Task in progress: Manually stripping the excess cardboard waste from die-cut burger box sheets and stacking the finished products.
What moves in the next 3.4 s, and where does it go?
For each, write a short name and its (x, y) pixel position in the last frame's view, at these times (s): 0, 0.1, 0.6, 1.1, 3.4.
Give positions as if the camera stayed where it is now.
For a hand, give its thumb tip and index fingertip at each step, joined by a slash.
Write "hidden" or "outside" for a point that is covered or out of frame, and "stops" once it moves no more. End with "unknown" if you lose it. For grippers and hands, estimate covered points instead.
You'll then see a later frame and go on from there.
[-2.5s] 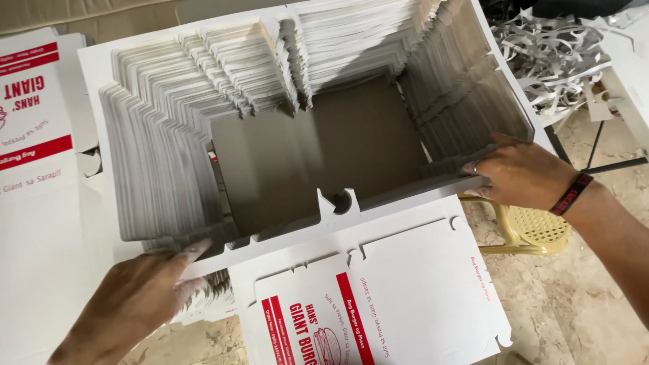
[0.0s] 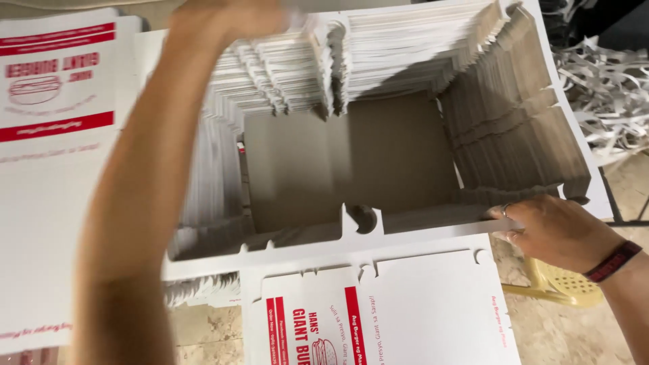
white cardboard waste frames: (350, 132) (350, 126) (370, 111) (319, 159) (319, 159)
bunch of printed die-cut burger box sheets: (380, 319) (380, 319) (380, 319) (380, 319) outside
right hand: (506, 234)/(495, 213) (504, 235)/(494, 211) (500, 220)/(503, 220) (545, 322)/(563, 300) unknown

